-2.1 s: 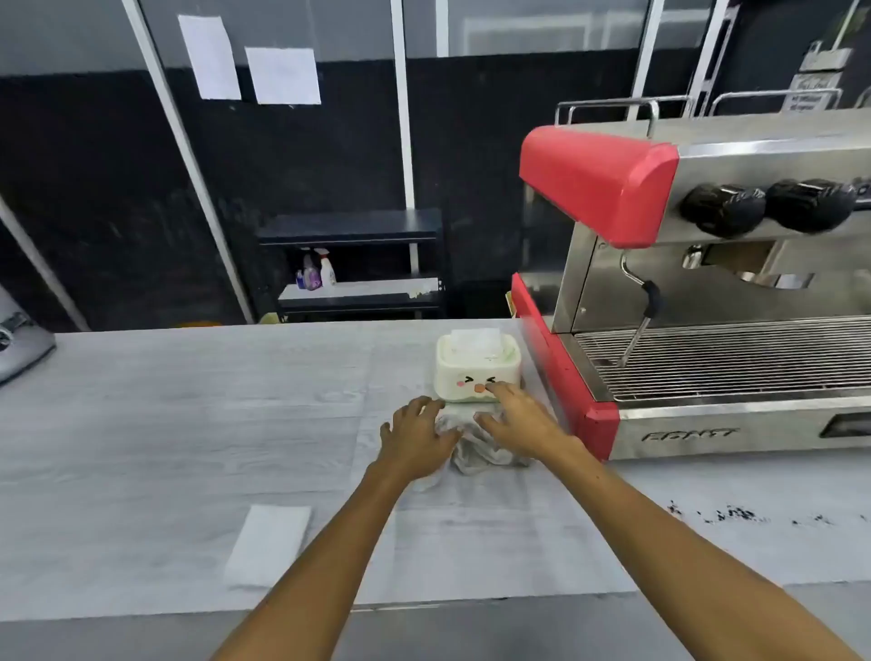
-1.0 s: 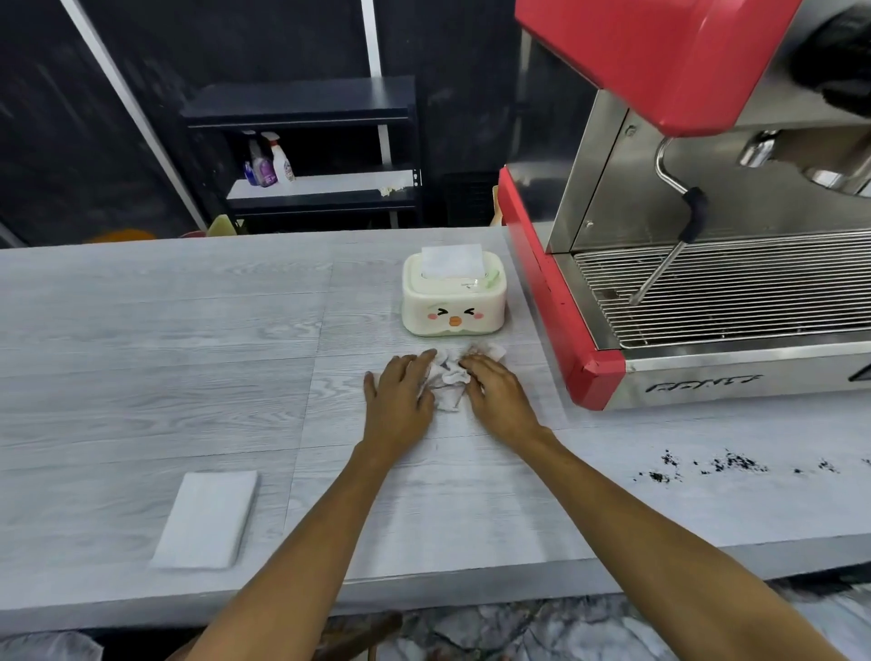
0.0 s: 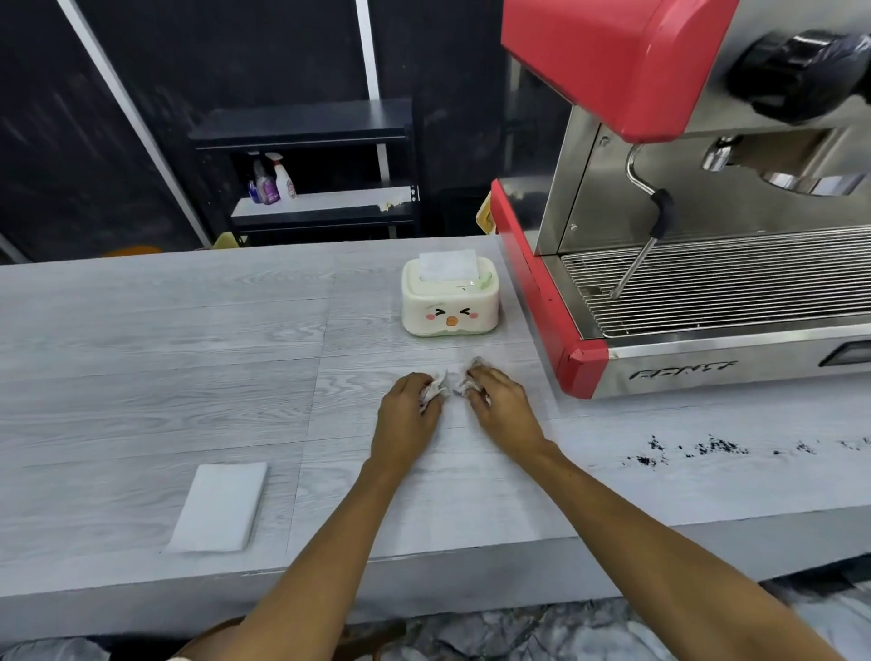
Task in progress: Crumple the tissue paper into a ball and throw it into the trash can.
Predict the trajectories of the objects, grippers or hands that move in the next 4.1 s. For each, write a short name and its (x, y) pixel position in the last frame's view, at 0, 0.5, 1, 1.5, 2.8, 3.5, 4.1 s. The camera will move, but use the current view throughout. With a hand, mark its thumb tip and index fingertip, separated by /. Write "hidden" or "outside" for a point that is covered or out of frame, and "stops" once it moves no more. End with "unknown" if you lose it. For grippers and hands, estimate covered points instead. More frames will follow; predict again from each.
crumpled white tissue: (450, 384) (522, 410) (733, 478) outside outside outside outside
left hand: (438, 396)/(434, 384) (508, 422)/(507, 393) (711, 487)/(706, 459) outside outside outside outside
right hand: (473, 392)/(470, 373) (543, 424)/(544, 404) (764, 499)/(764, 479) outside outside outside outside

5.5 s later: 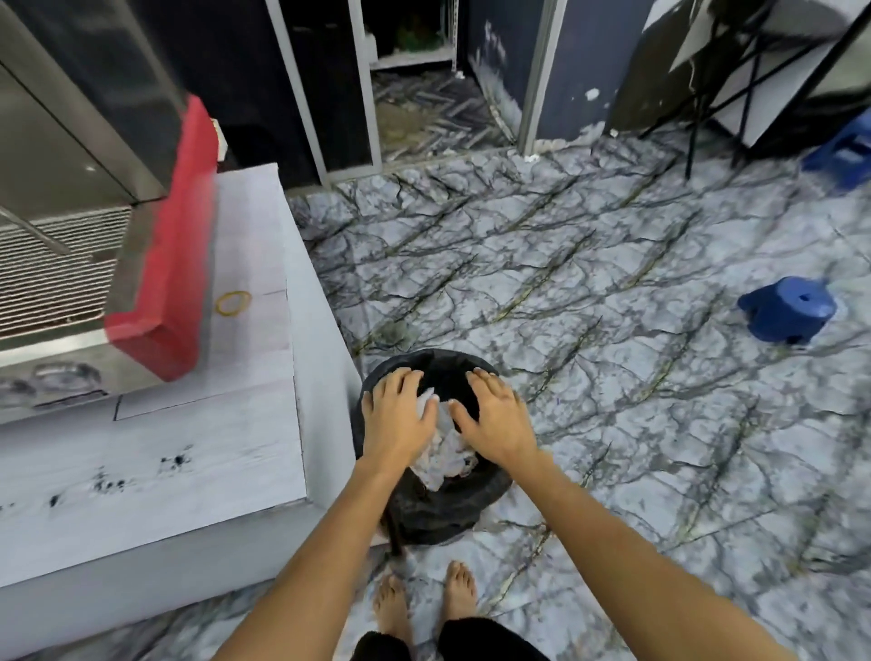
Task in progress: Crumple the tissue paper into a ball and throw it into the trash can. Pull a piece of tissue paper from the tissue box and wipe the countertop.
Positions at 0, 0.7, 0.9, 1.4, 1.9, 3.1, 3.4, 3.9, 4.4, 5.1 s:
left hand: (432, 397)/(419, 374) (294, 416)/(275, 390) (209, 450)/(190, 426) outside outside outside outside outside outside outside
right hand: (452, 399)/(469, 371) (315, 415)/(336, 362) (235, 449)/(259, 389) outside outside outside outside outside outside outside

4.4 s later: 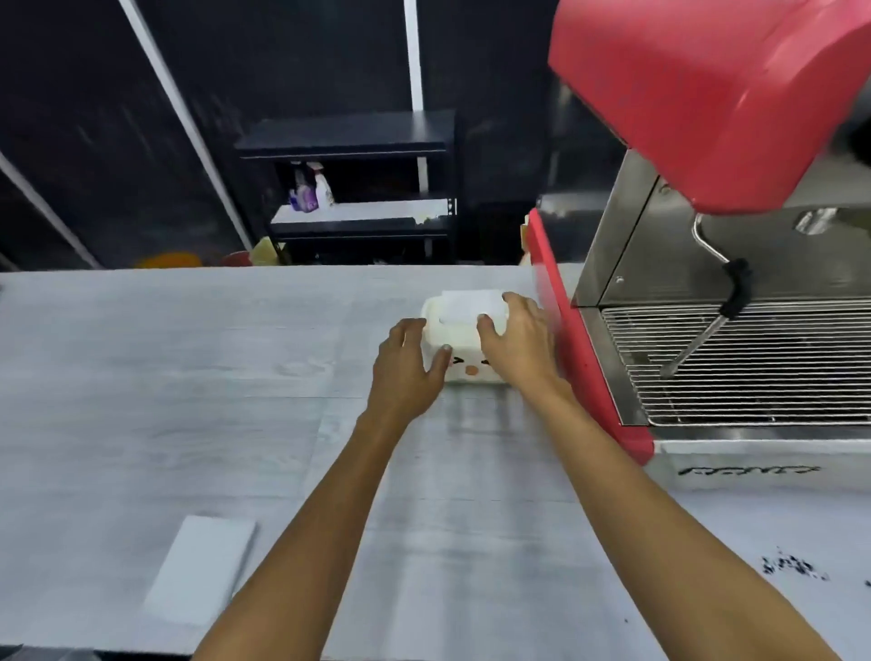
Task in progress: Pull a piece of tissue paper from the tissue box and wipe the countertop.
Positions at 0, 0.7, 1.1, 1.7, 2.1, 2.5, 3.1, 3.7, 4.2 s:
flat white tissue sheet: (471, 307) (467, 305) (465, 298) (501, 508) (601, 574) (617, 596) (608, 583) (632, 580) (652, 585)
left hand: (447, 348)/(424, 324) (448, 350)/(431, 323) (449, 375)/(427, 332) (459, 507)/(449, 459) (495, 556)/(483, 511) (539, 567)/(520, 519) (550, 556)/(530, 506) (553, 557)/(532, 507) (581, 578)/(558, 525)
right hand: (485, 316)/(506, 297) (493, 294)/(497, 294) (497, 288)/(501, 300) (546, 495)/(549, 511) (635, 581)/(642, 593) (649, 605)/(655, 575) (596, 603)/(592, 557) (618, 597)/(618, 554) (635, 602)/(637, 557)

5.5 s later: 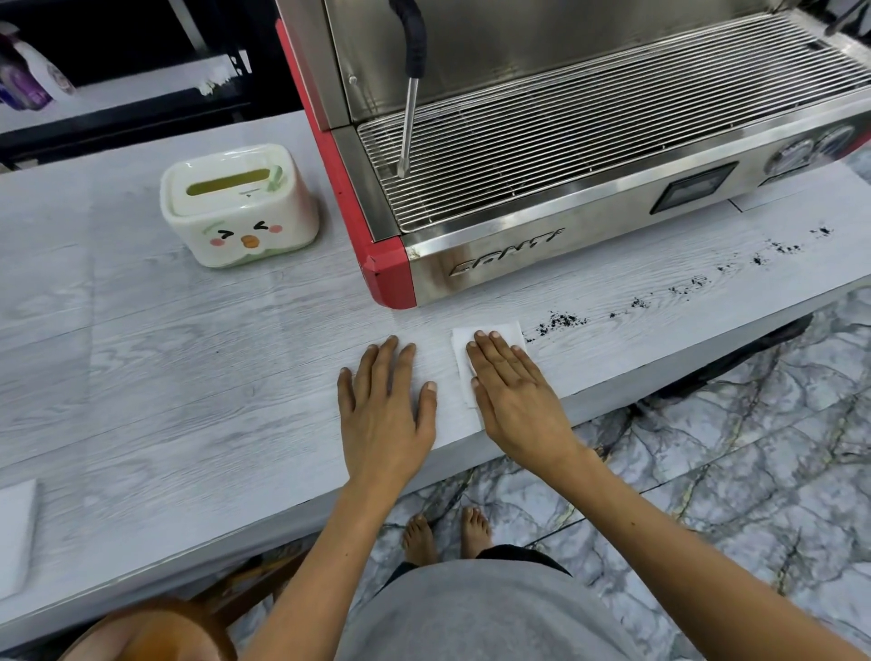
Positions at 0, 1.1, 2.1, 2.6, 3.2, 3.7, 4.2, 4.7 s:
flat white tissue sheet: (489, 361) (511, 349) (540, 342) (554, 338) (562, 336) (565, 333) (577, 333) (599, 323)
left hand: (426, 385)/(404, 346) (446, 369)/(421, 337) (467, 370)/(441, 334) (504, 360)/(478, 325) stops
right hand: (481, 379)/(478, 345) (499, 365)/(502, 330) (529, 358)/(530, 326) (542, 352)/(545, 320) (549, 350)/(551, 318) (553, 346)/(554, 315) (564, 349)/(568, 316) (590, 335)/(591, 304)

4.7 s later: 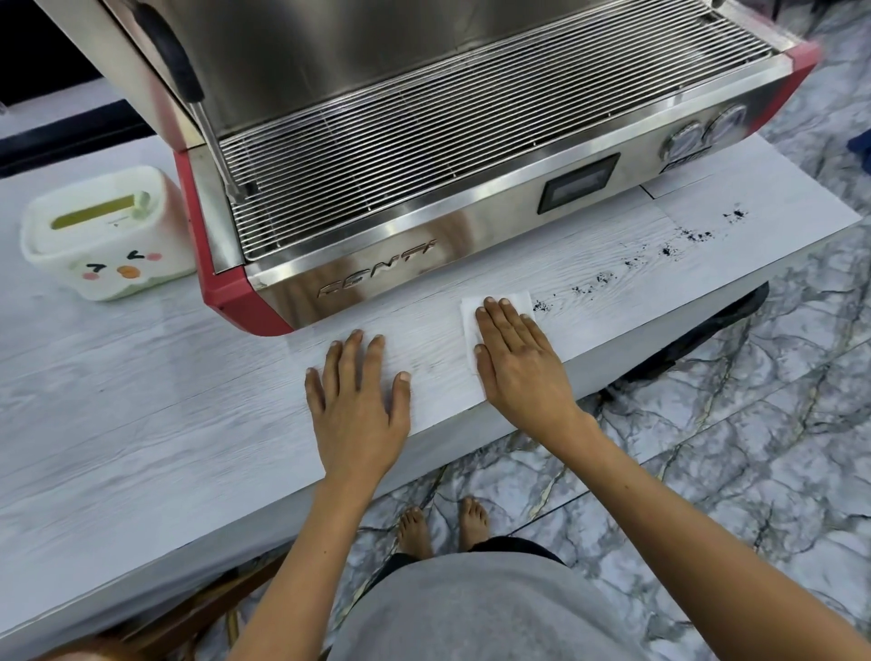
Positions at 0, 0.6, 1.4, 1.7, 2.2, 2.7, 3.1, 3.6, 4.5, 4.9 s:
flat white tissue sheet: (497, 331) (520, 320) (518, 323) (516, 308) (528, 310) (533, 309) (567, 295) (568, 292) (588, 285) (590, 288)
left hand: (398, 376)/(375, 340) (413, 367)/(388, 332) (419, 367)/(397, 331) (419, 368)/(399, 333) (445, 355)/(422, 320) (475, 345)/(440, 310) (491, 350)/(443, 304) (494, 348)/(444, 303) (519, 337)/(472, 293) (520, 336)/(473, 294)
right hand: (485, 345)/(490, 311) (507, 333)/(510, 302) (504, 337)/(508, 306) (502, 321)/(508, 291) (514, 326)/(520, 294) (520, 324)/(525, 293) (553, 309)/(555, 279) (555, 306)/(555, 276) (575, 299)/(576, 270) (576, 303)/(578, 273)

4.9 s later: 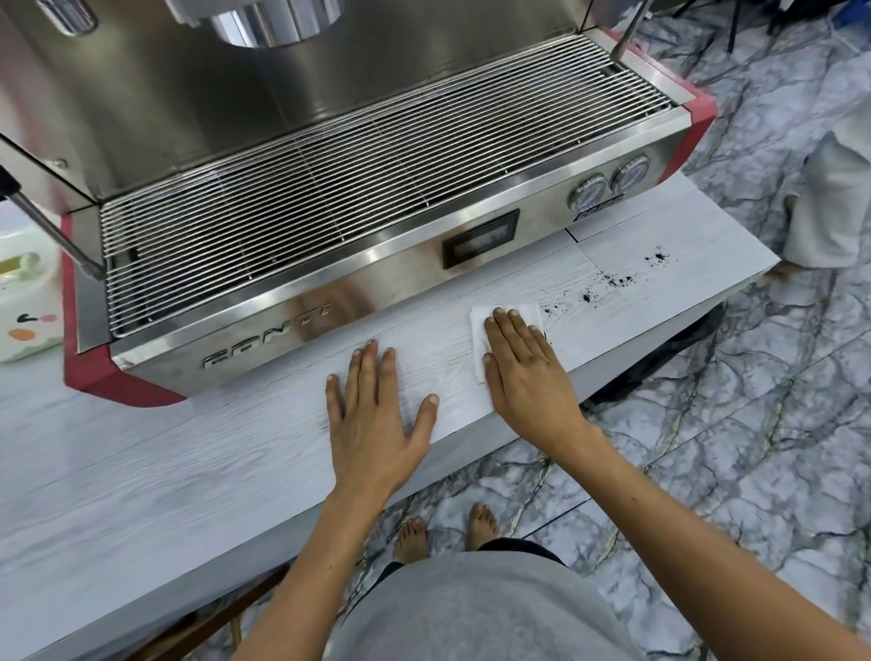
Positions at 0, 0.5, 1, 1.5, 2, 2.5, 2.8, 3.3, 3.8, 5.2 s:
flat white tissue sheet: (506, 339) (532, 326) (545, 319) (554, 311) (555, 309) (559, 312) (564, 310) (591, 295) (591, 293) (605, 292)
left hand: (429, 394)/(386, 348) (439, 386)/(394, 343) (453, 380)/(405, 339) (451, 379)/(405, 338) (451, 382)/(406, 338) (465, 371)/(425, 327) (476, 362)/(434, 322) (491, 353)/(446, 316) stops
right hand: (491, 356)/(496, 323) (519, 340)/(520, 309) (534, 334)/(533, 304) (540, 323)/(542, 293) (540, 320)/(543, 293) (543, 326)/(547, 296) (549, 324)/(551, 294) (579, 307)/(577, 281) (578, 305)/(576, 279) (592, 306)/(591, 279)

